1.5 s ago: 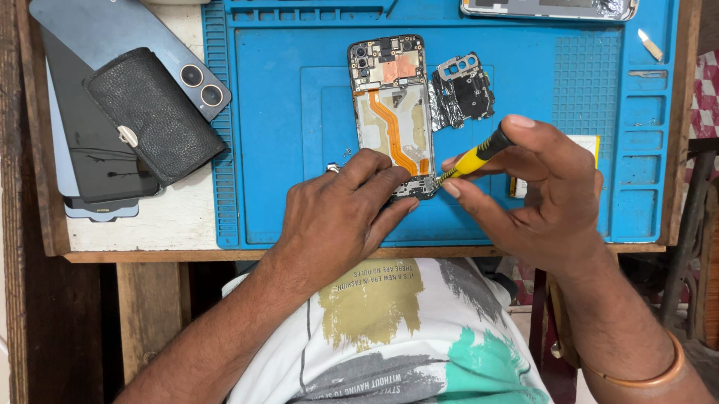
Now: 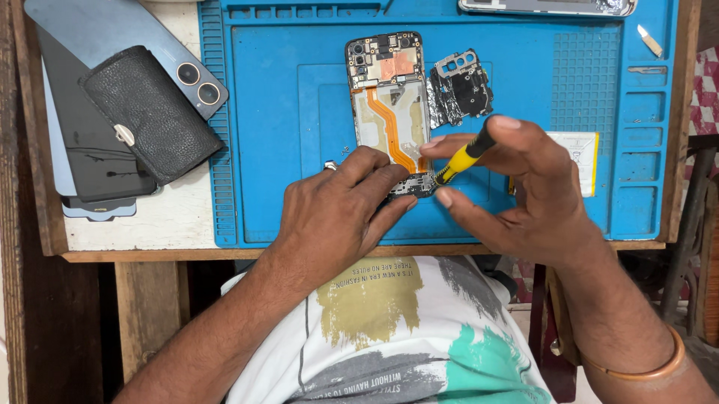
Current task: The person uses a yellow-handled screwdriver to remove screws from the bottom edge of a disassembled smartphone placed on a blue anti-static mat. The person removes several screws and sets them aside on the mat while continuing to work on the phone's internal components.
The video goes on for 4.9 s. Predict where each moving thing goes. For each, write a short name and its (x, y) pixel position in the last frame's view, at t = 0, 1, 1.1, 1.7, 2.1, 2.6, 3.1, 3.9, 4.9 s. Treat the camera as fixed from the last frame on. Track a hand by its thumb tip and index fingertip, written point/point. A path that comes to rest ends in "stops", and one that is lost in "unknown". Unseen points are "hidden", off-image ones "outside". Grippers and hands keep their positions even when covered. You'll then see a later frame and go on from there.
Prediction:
yellow and black screwdriver: (464, 158) (466, 154) (465, 155) (464, 159) (464, 157) (465, 158) (464, 161) (472, 166) (465, 173)
left hand: (412, 207)/(400, 174) (412, 207)/(401, 176) (411, 207)/(400, 176) (412, 206)/(401, 173) (411, 205)/(402, 172) (411, 205)/(400, 174) (411, 207)/(400, 174) (411, 208)/(400, 177) (362, 156)/(357, 135)
right hand: (444, 193)/(493, 129) (444, 185)/(498, 114) (448, 188)/(496, 118) (433, 191)/(491, 117) (434, 194)/(488, 121) (440, 192)/(492, 126) (435, 183)/(485, 118) (459, 183)/(506, 125) (452, 197)/(481, 133)

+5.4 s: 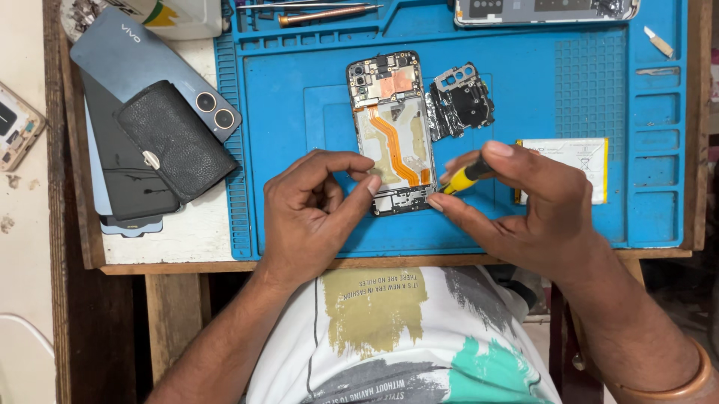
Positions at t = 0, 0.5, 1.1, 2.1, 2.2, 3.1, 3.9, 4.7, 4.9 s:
yellow and black screwdriver: (463, 178) (462, 186) (474, 218) (485, 228) (484, 227) (483, 221) (487, 226) (505, 213) (508, 224)
left hand: (372, 185)/(367, 168) (385, 198)/(380, 178) (368, 89)/(348, 63) (395, 214)/(371, 127) (391, 221)/(357, 121) (386, 214)/(343, 110) (388, 211)/(347, 106) (384, 210)/(341, 103) (380, 212)/(340, 102)
right hand: (440, 200)/(485, 139) (440, 203)/(479, 148) (439, 206)/(505, 197) (451, 230)/(529, 210) (448, 227)/(528, 202) (445, 226)/(514, 188) (449, 228)/(520, 196) (470, 227)/(556, 180) (470, 228)/(562, 214)

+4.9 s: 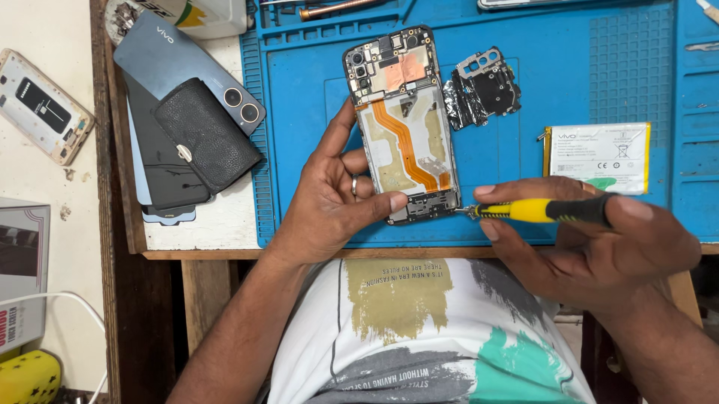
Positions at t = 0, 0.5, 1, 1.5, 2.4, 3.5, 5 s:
yellow and black screwdriver: (532, 210) (537, 220) (551, 217) (599, 189) (599, 181) (604, 176) (440, 110)
disassembled smartphone with orange flex cable: (401, 125) (397, 119) (389, 108) (373, 116) (381, 114) (368, 105) (271, 101)
left hand: (400, 199)/(360, 90) (398, 198)/(364, 95) (382, 179)/(387, 131) (377, 174)/(370, 110) (399, 185)/(380, 115) (393, 177)/(355, 96) (320, 152)/(264, 98)
right hand: (493, 215)/(591, 196) (490, 222)/(549, 194) (503, 222)/(531, 206) (530, 195)/(610, 141) (535, 186)/(607, 147) (537, 180)/(557, 172) (429, 136)/(478, 51)

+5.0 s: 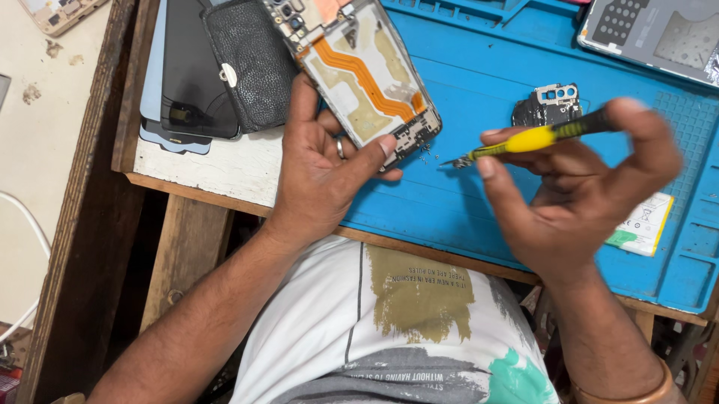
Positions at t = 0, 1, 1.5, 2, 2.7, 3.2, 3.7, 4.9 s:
yellow and black screwdriver: (531, 139) (590, 138) (578, 138) (579, 140) (587, 149) (583, 183) (597, 144) (579, 140)
disassembled smartphone with orange flex cable: (354, 67) (422, 108) (425, 110) (425, 112) (425, 114) (423, 112) (423, 112) (439, 119)
left hand: (386, 138)/(344, 61) (427, 192)/(404, 96) (430, 194)/(413, 102) (429, 193)/(414, 105) (428, 192)/(414, 105) (431, 192)/(410, 103) (430, 190)/(412, 102) (438, 198)/(359, 76)
right hand: (498, 159)/(613, 100) (547, 162)/(665, 104) (536, 161)/(650, 96) (534, 168)/(656, 101) (538, 172)/(684, 122) (523, 197)/(557, 166) (546, 168)/(691, 109) (541, 169)/(646, 103)

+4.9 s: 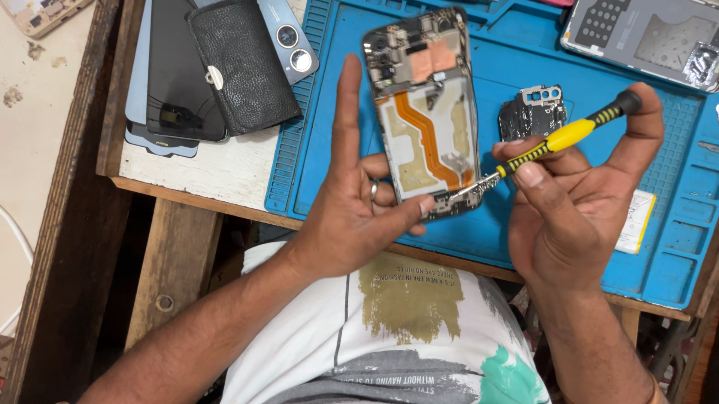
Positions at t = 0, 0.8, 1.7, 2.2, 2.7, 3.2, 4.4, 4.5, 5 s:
yellow and black screwdriver: (564, 138) (567, 152) (585, 187) (572, 207) (557, 213) (564, 187) (551, 198) (548, 200) (532, 213)
disassembled smartphone with orange flex cable: (425, 118) (437, 143) (447, 156) (452, 160) (454, 164) (435, 144) (408, 113) stops
left hand: (426, 197)/(345, 76) (436, 220)/(442, 202) (441, 225)/(449, 212) (442, 229)/(451, 214) (450, 234)/(459, 214) (428, 190)/(447, 166) (415, 162)/(434, 132) stops
right hand: (527, 167)/(628, 101) (516, 175)/(650, 114) (525, 204)/(684, 180) (513, 216)/(663, 193) (502, 216)/(668, 188) (515, 206)/(649, 139) (499, 208)/(627, 198) (497, 207)/(621, 198) (481, 213)/(610, 207)

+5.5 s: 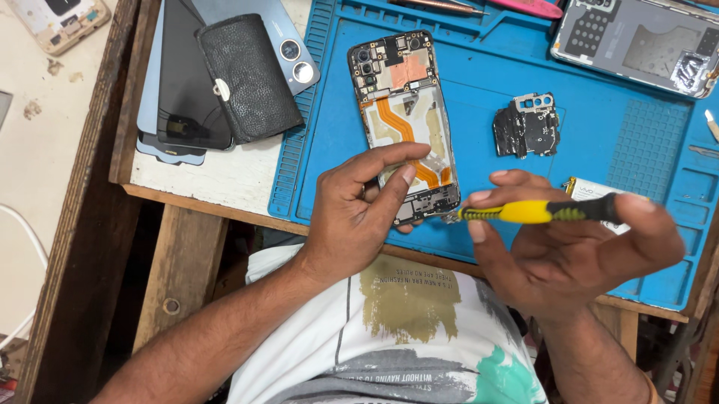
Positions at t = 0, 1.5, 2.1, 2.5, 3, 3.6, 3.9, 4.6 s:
yellow and black screwdriver: (528, 212) (539, 184) (556, 187) (560, 187) (563, 195) (563, 194) (562, 194) (544, 227)
disassembled smartphone with orange flex cable: (404, 126) (414, 132) (420, 139) (428, 145) (431, 150) (433, 154) (433, 153) (417, 138)
left hand: (411, 174)/(425, 149) (418, 181)/(433, 160) (414, 180)/(427, 148) (418, 182)/(433, 145) stops
right hand: (480, 212)/(594, 195) (493, 205)/(583, 149) (500, 199)/(561, 155) (503, 208)/(531, 171) (504, 213)/(547, 170) (510, 217)/(567, 161) (505, 212)/(524, 185) (491, 211)/(602, 213)

